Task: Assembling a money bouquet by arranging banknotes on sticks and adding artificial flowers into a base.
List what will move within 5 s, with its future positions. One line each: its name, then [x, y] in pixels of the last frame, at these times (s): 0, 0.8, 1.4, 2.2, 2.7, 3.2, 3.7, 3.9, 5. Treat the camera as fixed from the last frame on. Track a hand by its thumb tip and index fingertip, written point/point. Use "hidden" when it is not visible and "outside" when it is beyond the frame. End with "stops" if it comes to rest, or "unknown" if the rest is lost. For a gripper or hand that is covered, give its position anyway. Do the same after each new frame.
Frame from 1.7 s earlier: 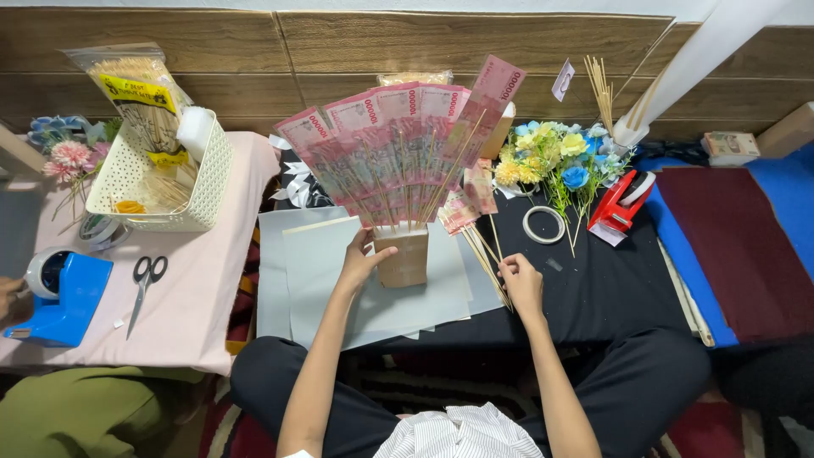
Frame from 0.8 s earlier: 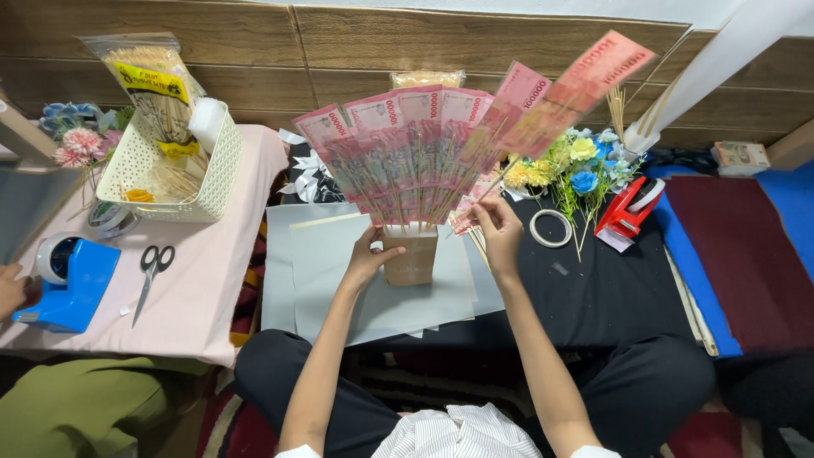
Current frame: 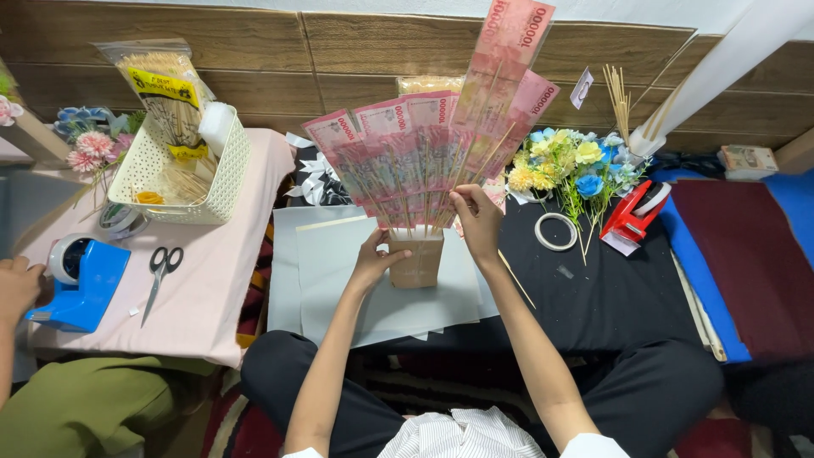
pink banknote on a stick: [499, 74] [500, 74] [503, 75] [503, 75] [506, 79] [508, 81] [517, 90] [511, 84] [501, 96]
right hand: [453, 195]/[453, 192] [451, 196]/[451, 196] [452, 194]/[453, 195] [453, 194]/[452, 197] [452, 197]/[451, 199] [452, 200]/[450, 202] [455, 203]/[454, 205] [454, 201]/[452, 203] [451, 212]/[448, 213]

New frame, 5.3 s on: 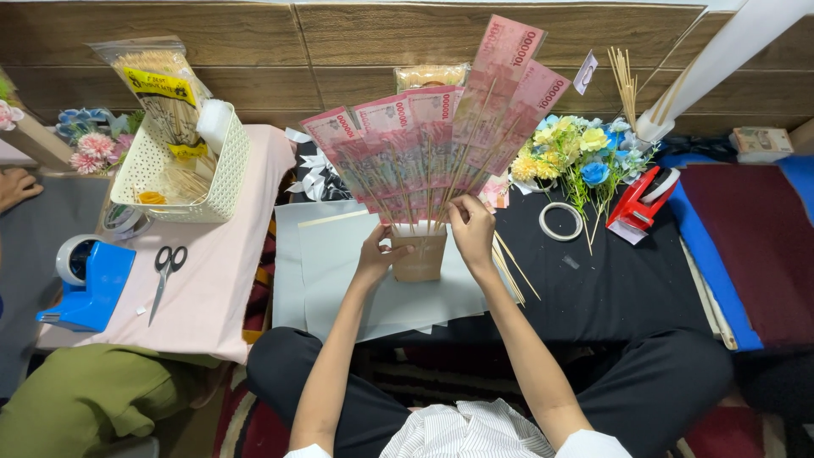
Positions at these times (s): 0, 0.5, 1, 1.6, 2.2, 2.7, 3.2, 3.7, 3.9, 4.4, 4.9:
pink banknote on a stick: [496, 84] [494, 91] [489, 101] [487, 101] [484, 105] [482, 104] [482, 101] [461, 91] [452, 91] stops
right hand: [449, 207]/[447, 208] [449, 211]/[447, 212] [445, 217]/[444, 218] [445, 218]/[443, 219] [445, 218]/[443, 221] [444, 217]/[442, 218] [489, 234]/[486, 229] [532, 272]/[531, 267] [531, 273]/[533, 273] stops

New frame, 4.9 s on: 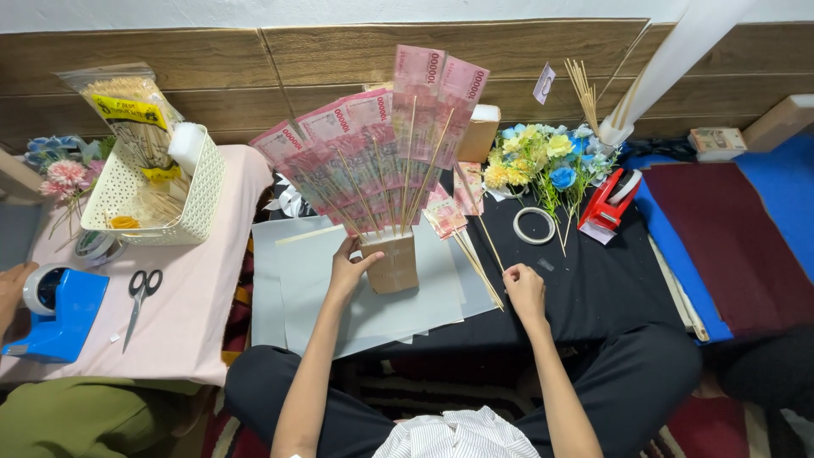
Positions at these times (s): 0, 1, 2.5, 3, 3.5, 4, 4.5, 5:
pink banknote on a stick: [415, 106] [430, 107] [456, 119] [456, 118] stops
pink banknote on a stick: [468, 190] [501, 163] [443, 70] [428, 75] [417, 77] [409, 77] stops
right hand: [506, 276]/[507, 280] [494, 273]/[495, 270] [408, 211]/[409, 208] [405, 216]/[406, 213] [402, 213]/[405, 212] [401, 216]/[401, 216] [401, 219]/[401, 221] [402, 223]/[402, 226]

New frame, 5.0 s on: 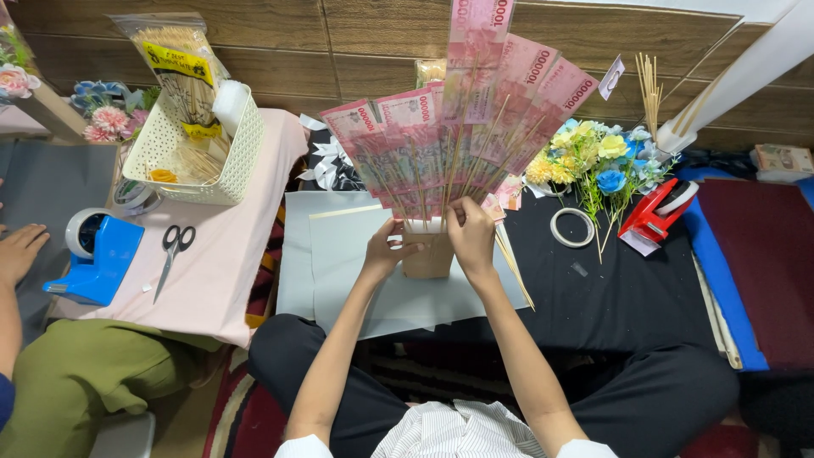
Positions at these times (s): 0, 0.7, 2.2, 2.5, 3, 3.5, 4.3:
pink banknote on a stick: [474, 61] [478, 64] [475, 76] [474, 79] [475, 80] [471, 84] [473, 92]
right hand: [448, 210]/[448, 213] [451, 216]/[450, 218] [449, 224]/[448, 224] [448, 225]/[447, 225] stops

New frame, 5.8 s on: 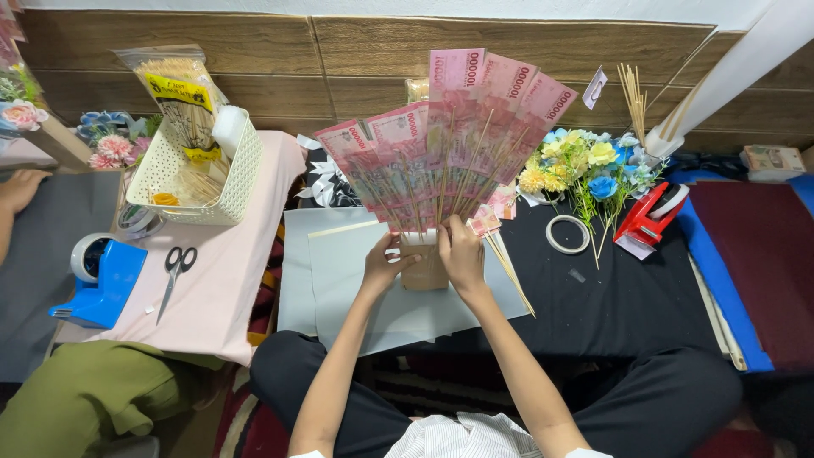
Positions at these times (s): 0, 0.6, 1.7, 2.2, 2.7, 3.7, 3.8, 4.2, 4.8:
pink banknote on a stick: [496, 112] [496, 112] [495, 104] [485, 104] [491, 107] [481, 99] [483, 100] [501, 109] [507, 111]
pink banknote on a stick: [454, 111] [453, 111] [458, 102] [448, 98] [454, 101] [444, 96] [445, 97] [462, 105] [480, 104]
pink banknote on a stick: hidden hidden hidden [482, 216] [484, 219] [556, 165] [581, 153] [574, 98] [444, 77]
right hand: [440, 228]/[442, 231] [442, 234]/[446, 234] [454, 261]/[461, 245] [519, 287]/[522, 285] [529, 286]/[527, 288] [539, 271]/[535, 266] [540, 262]/[536, 258] [476, 221]/[473, 220] [428, 211]/[427, 211]

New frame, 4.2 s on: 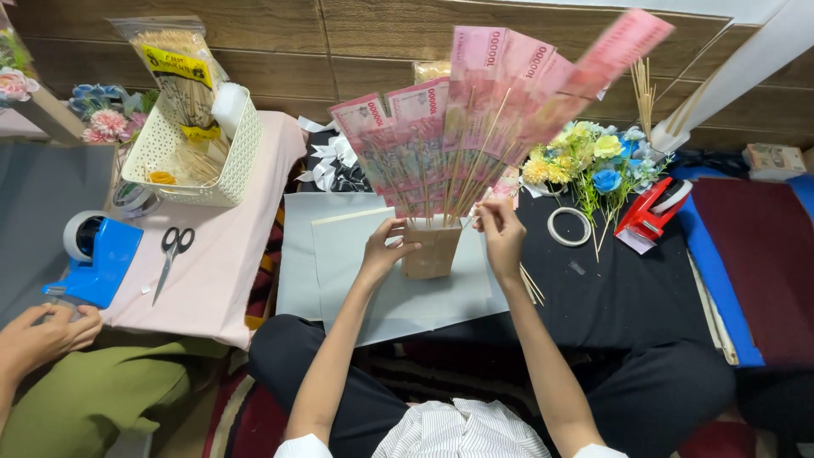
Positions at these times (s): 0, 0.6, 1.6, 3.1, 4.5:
pink banknote on a stick: [472, 89] [490, 88] [477, 88] stops
pink banknote on a stick: [589, 84] [456, 57] [423, 57] [437, 61] [428, 69]
right hand: [483, 208]/[479, 207] [435, 196]/[433, 196] [432, 200]/[434, 199] [437, 202]/[439, 206] [435, 207]/[437, 208]

